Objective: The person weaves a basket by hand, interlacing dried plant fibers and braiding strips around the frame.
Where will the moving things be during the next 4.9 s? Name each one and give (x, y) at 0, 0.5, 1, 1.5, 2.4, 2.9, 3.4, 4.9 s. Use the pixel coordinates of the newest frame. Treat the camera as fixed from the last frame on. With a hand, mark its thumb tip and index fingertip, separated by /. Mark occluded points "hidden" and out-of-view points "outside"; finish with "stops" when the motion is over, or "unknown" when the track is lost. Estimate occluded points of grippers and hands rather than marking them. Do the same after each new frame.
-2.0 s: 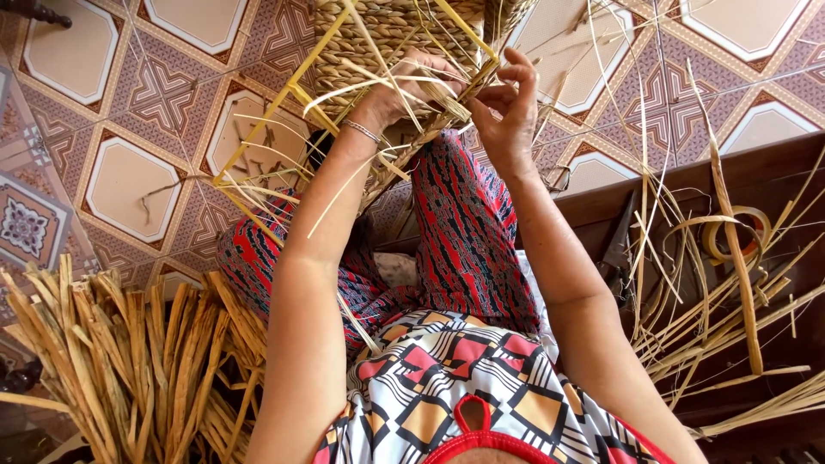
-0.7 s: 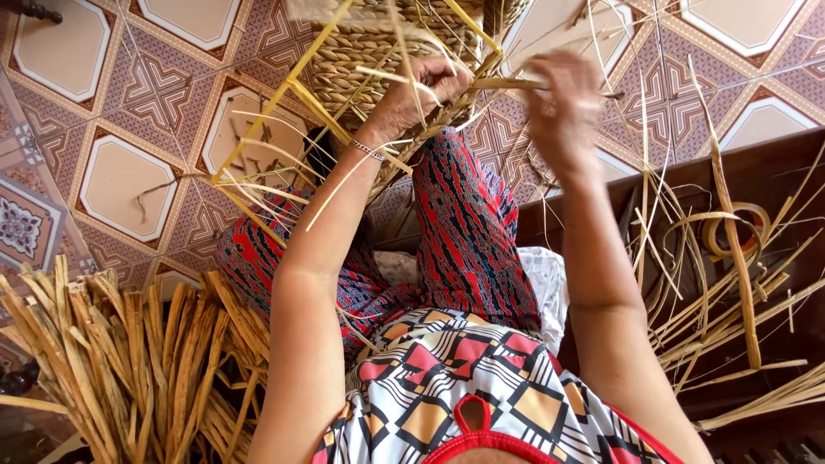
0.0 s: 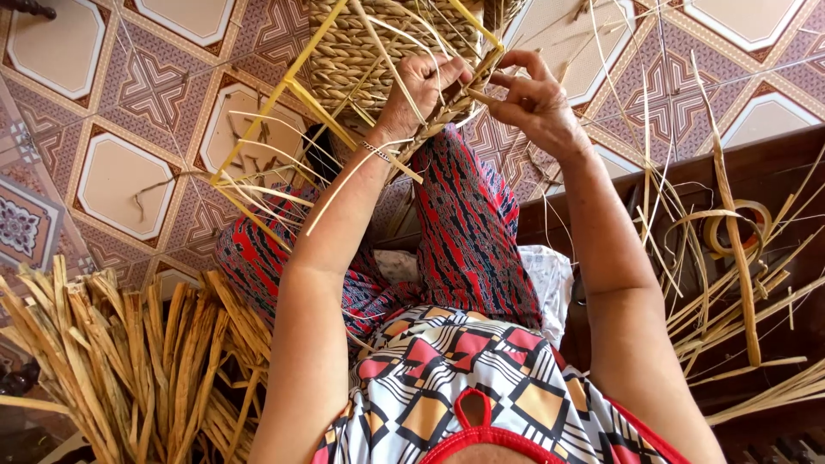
dried fiber weaving strand: (482, 98) (482, 97) (485, 86) (485, 102) (473, 83) (490, 100) (441, 75) (446, 76)
left hand: (461, 61)/(467, 80) (468, 62)/(450, 52) (479, 48)/(477, 58) (451, 82)/(447, 56) (469, 87)/(428, 27) (463, 88)/(432, 34) (450, 53)/(452, 45) (469, 77)/(463, 59)
right hand: (491, 110)/(506, 119) (480, 105)/(495, 98) (473, 103)/(484, 102) (507, 108)/(509, 104) (501, 105)/(514, 121) (523, 125)/(532, 133) (510, 44)/(514, 39) (476, 85)/(479, 90)

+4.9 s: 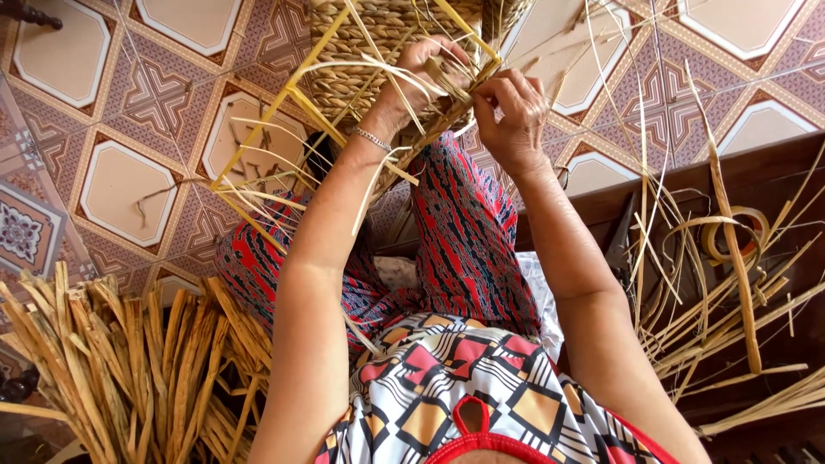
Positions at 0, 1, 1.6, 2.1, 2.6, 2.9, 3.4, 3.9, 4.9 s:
dried fiber weaving strand: (446, 80) (509, 113) (488, 91) (501, 92) (493, 103) (480, 85) (452, 65) (452, 64) (465, 67)
left hand: (469, 81)/(464, 63) (476, 109)/(472, 33) (478, 103)/(469, 81) (478, 100)/(472, 91) (462, 75)/(471, 41) (465, 86)/(461, 30) (439, 44)/(452, 40) (469, 56)/(464, 44) (467, 67)/(477, 53)
right hand: (476, 89)/(479, 94) (551, 130)/(544, 119) (497, 99)/(502, 92) (520, 89)/(517, 90) (504, 124)/(509, 129) (486, 92)/(499, 116) (512, 49)/(506, 45) (489, 73)/(496, 55) (491, 84)/(500, 73)

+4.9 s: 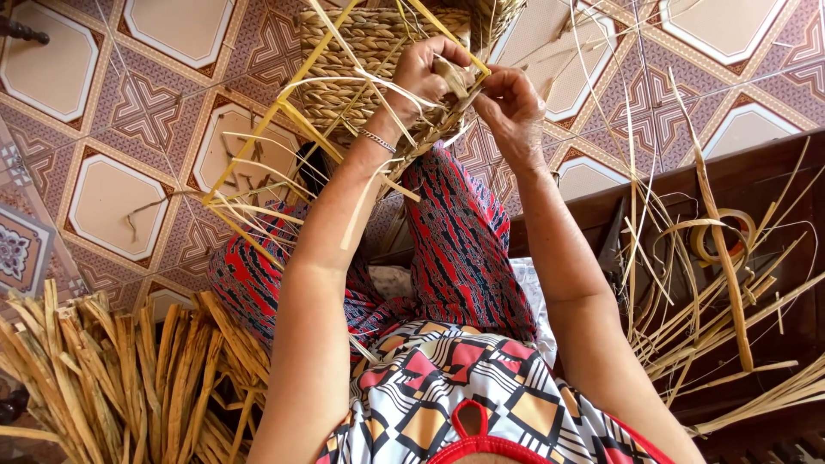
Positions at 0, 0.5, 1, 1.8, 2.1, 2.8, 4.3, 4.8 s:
dried fiber weaving strand: (452, 77) (490, 86) (525, 97) (479, 86) (490, 94) (464, 56) (457, 75) (466, 75)
left hand: (454, 77)/(463, 63) (474, 90)/(470, 77) (456, 55)/(466, 67) (465, 72)/(458, 82) (464, 74)/(458, 79) (464, 77)/(424, 58) (465, 84)/(470, 64) (467, 81)/(469, 62)
right hand: (478, 92)/(486, 82) (516, 92)/(520, 94) (579, 105)/(587, 110) (480, 97)/(498, 100) (495, 99)/(503, 104) (481, 66)/(483, 88) (479, 87)/(488, 78) (497, 82)/(498, 86)

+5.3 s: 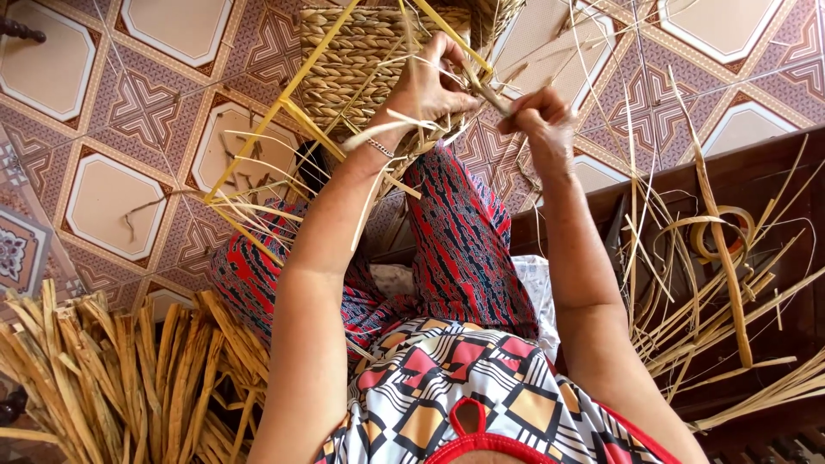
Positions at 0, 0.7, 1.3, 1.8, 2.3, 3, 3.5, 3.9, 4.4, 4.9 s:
dried fiber weaving strand: (492, 98) (488, 30) (461, 37) (460, 56) (467, 67) (460, 66) (470, 64) (488, 74) (501, 81) (507, 82)
left hand: (475, 104)/(459, 58) (489, 74)/(483, 63) (435, 101)/(444, 48) (451, 29)/(449, 20) (457, 68)/(452, 61) (468, 74)/(459, 57) (470, 70)/(466, 52) (449, 70)/(459, 42) (475, 91)/(463, 67) (476, 89)/(470, 79)
right hand: (525, 116)/(522, 112) outside/(541, 0) (473, 70)/(476, 71) (488, 79)/(486, 67) (481, 77)/(488, 63) (478, 78)/(494, 73) (475, 86)/(485, 76) (515, 85)/(507, 88) (562, 70)/(524, 61) (531, 88)/(532, 99)

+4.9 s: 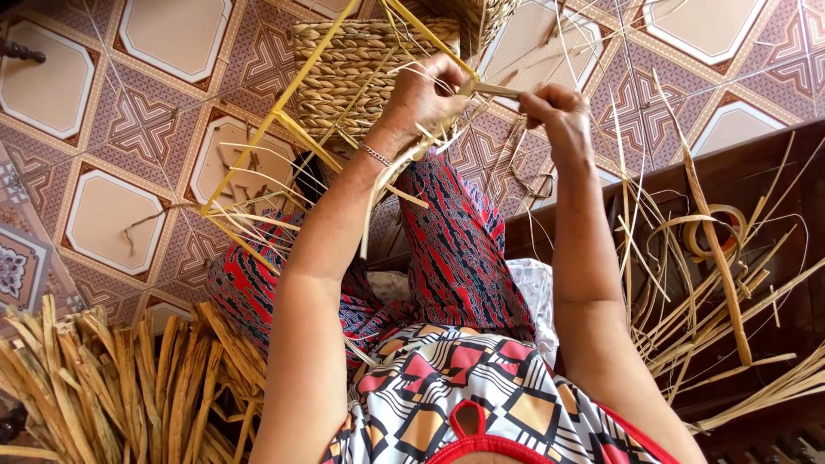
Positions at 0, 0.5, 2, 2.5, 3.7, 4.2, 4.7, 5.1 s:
partly woven basket with yellow frame: (351, 128) (355, 129) (363, 126) (365, 151) (348, 123) (309, 112) (316, 103) (317, 114)
dried fiber weaving strand: (499, 92) (477, 68) (515, 67) (514, 35) (497, 29) (513, 24) (535, 17) (536, 38)
left hand: (469, 99)/(463, 89) (458, 103)/(465, 82) (451, 84)/(459, 84) (325, 180)/(332, 172) (194, 198)/(225, 192) (177, 179)/(182, 167) (160, 189)/(178, 172) (172, 190)/(185, 178)
right hand: (522, 96)/(524, 107) (497, 51)/(496, 53) (518, 55)/(515, 60) (472, 66)/(468, 58) (494, 0)/(493, 9) unknown

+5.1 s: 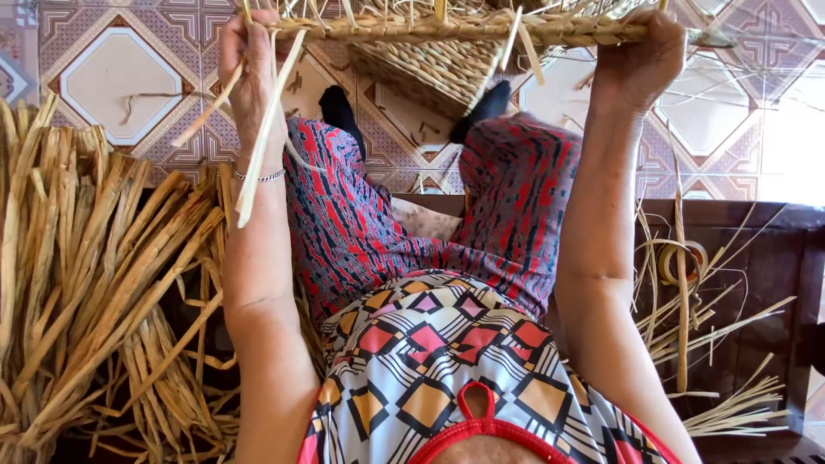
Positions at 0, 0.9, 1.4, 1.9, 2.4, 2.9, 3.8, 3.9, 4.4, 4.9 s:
partly woven basket with yellow frame: (445, 23) (438, 71) (432, 59) (441, 51) (441, 64) (432, 80) (440, 89) (441, 87) (441, 93) (440, 78)
dried fiber weaving strand: (706, 39) (643, 115) (656, 87) (668, 99) (640, 106) (622, 87) (621, 125) (622, 123) (622, 127) (626, 92)
left hand: (256, 29)/(270, 24) (277, 100)/(290, 104) (271, 97)/(279, 98) (266, 94)/(274, 95) (289, 90)/(301, 89) (291, 96)/(300, 103) (311, 117)/(320, 123) (308, 115)/(317, 122) (313, 115)/(320, 125) (312, 99)/(313, 106)
right hand: (666, 18)/(645, 22) (622, 104)/(603, 108) (624, 72)/(617, 71) (636, 82)/(625, 90) (608, 85)/(600, 97) (591, 81)/(576, 82) (581, 118)/(574, 118) (585, 111)/(571, 113) (586, 113)/(573, 120) (590, 86)/(587, 90)

